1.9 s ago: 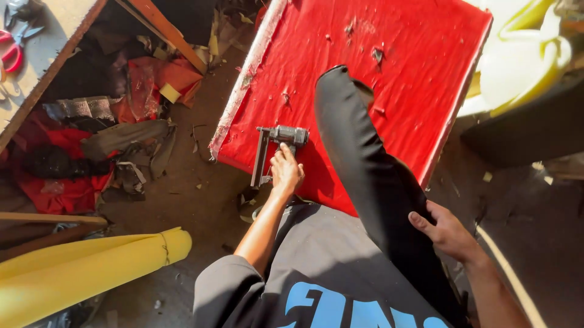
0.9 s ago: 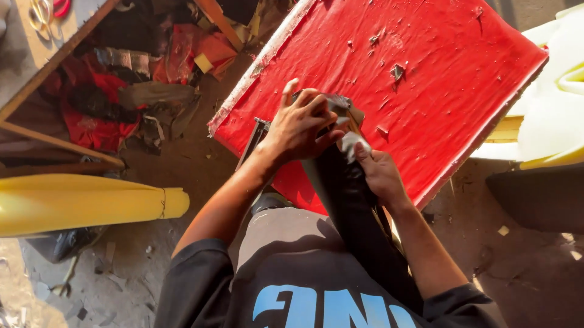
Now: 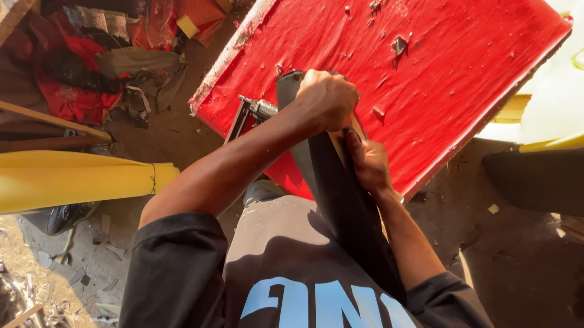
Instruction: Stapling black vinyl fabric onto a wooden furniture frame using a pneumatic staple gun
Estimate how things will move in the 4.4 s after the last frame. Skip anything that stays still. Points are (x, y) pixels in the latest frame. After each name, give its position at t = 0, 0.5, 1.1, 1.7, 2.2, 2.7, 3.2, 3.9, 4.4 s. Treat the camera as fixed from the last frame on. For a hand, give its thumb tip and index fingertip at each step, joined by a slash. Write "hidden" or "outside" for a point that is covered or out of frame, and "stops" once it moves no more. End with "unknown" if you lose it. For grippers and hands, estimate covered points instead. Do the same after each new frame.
wooden seat frame covered in black vinyl: (347, 191) (337, 194) (327, 188) (312, 186) (322, 188) (331, 192) stops
pneumatic staple gun: (253, 120) (253, 120) (247, 129) (193, 176) (204, 211) (228, 213) (220, 233) (194, 181) (210, 190)
left hand: (340, 115)/(337, 112) (324, 199)/(280, 148) (277, 153)/(257, 123) (198, 198)/(199, 194) (205, 241)/(199, 243) (227, 243)/(224, 251) (213, 263)/(213, 254) (209, 212)/(205, 221) (214, 219)/(208, 228)
right hand: (350, 134)/(354, 163) (338, 134)/(342, 163) (326, 142)/(330, 171) (267, 168)/(281, 187) (258, 171)/(274, 187) (259, 169)/(269, 188) (251, 168)/(266, 174) (248, 156)/(264, 170) (247, 154)/(263, 168)

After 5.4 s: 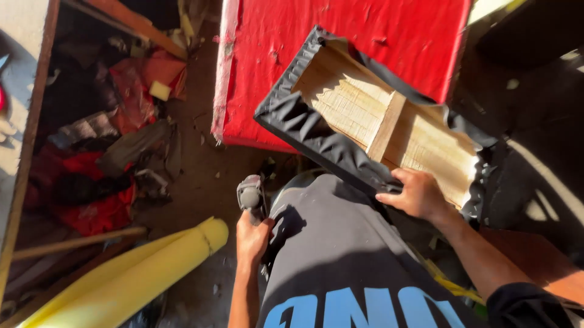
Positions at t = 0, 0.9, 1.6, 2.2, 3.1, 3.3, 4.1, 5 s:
wooden seat frame covered in black vinyl: (379, 128) (435, 83) (418, 82) (419, 95) (423, 103) (422, 92) (425, 84) (417, 89)
pneumatic staple gun: (251, 200) (267, 176) (292, 92) stops
left hand: (272, 223)/(269, 225) (283, 197)/(283, 196) (329, 106)/(309, 88) (306, 229)/(293, 224) (422, 120)/(400, 109) (418, 105)/(392, 100) (418, 104)/(397, 99) (362, 171)/(354, 190)
right hand: (378, 198)/(392, 179) (506, 50)/(505, 55) (483, 42)/(479, 58) (497, 113)/(487, 131) (446, 79)/(452, 50) (437, 71)/(436, 44) (439, 70)/(435, 40) outside

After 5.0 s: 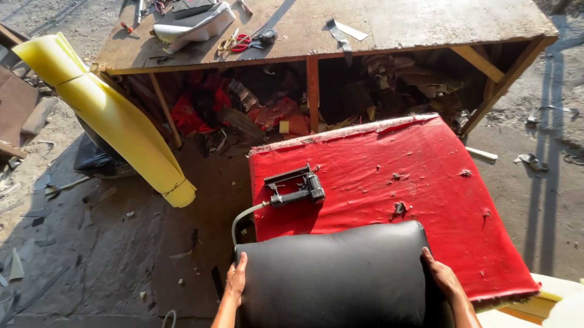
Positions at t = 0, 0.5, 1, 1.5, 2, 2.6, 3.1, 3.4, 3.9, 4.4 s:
wooden seat frame covered in black vinyl: (333, 282) (389, 316) outside outside (339, 291) (339, 262) (333, 263) (347, 301) (350, 309) (348, 309)
left hand: (244, 253)/(232, 266) (261, 245)/(268, 222) (301, 227)/(317, 219) (330, 239)/(331, 231) (336, 213)/(338, 211) (343, 218)/(342, 210) (347, 209)/(345, 209) (359, 229)/(360, 216) (350, 230)/(341, 227) (356, 223)/(346, 224)

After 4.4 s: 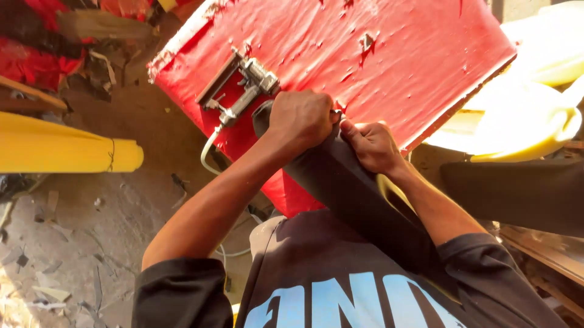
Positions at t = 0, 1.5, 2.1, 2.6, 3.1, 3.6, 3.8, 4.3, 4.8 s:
wooden seat frame covered in black vinyl: (365, 200) (341, 164) (345, 175) (338, 170) (331, 172) (322, 174) stops
pneumatic staple gun: (237, 87) (242, 88) (253, 92) (253, 92) (227, 105) (187, 182) (210, 169) (227, 181) (221, 205)
left hand: (335, 114)/(323, 119) (256, 105)/(237, 74) (333, 187)/(349, 161) (285, 93)/(275, 77) (244, 123)/(232, 93) (194, 205)/(188, 214) (210, 193)/(202, 202) (220, 206)/(218, 206) (216, 232)/(221, 219)
right hand: (344, 125)/(359, 152) (357, 119)/(353, 149) (356, 120)/(351, 142) (347, 127)/(341, 131) (311, 120)/(311, 145) (255, 132)/(267, 155) (257, 132)/(268, 154) (259, 132)/(268, 152) (259, 134)/(270, 139)

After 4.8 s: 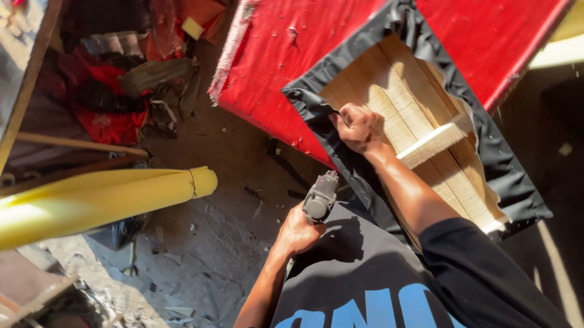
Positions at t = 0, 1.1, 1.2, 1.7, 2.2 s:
pneumatic staple gun: (319, 200) (284, 141) (288, 139) (305, 157) (237, 126)
left hand: (322, 228)/(320, 215) (295, 167)/(293, 176) (298, 165)/(295, 173) (312, 182)/(310, 177) (261, 134)/(236, 124)
right hand: (331, 117)/(343, 119) (326, 107)/(335, 123) (324, 106)/(334, 121) (323, 105)/(328, 115) (393, 194)/(414, 170)

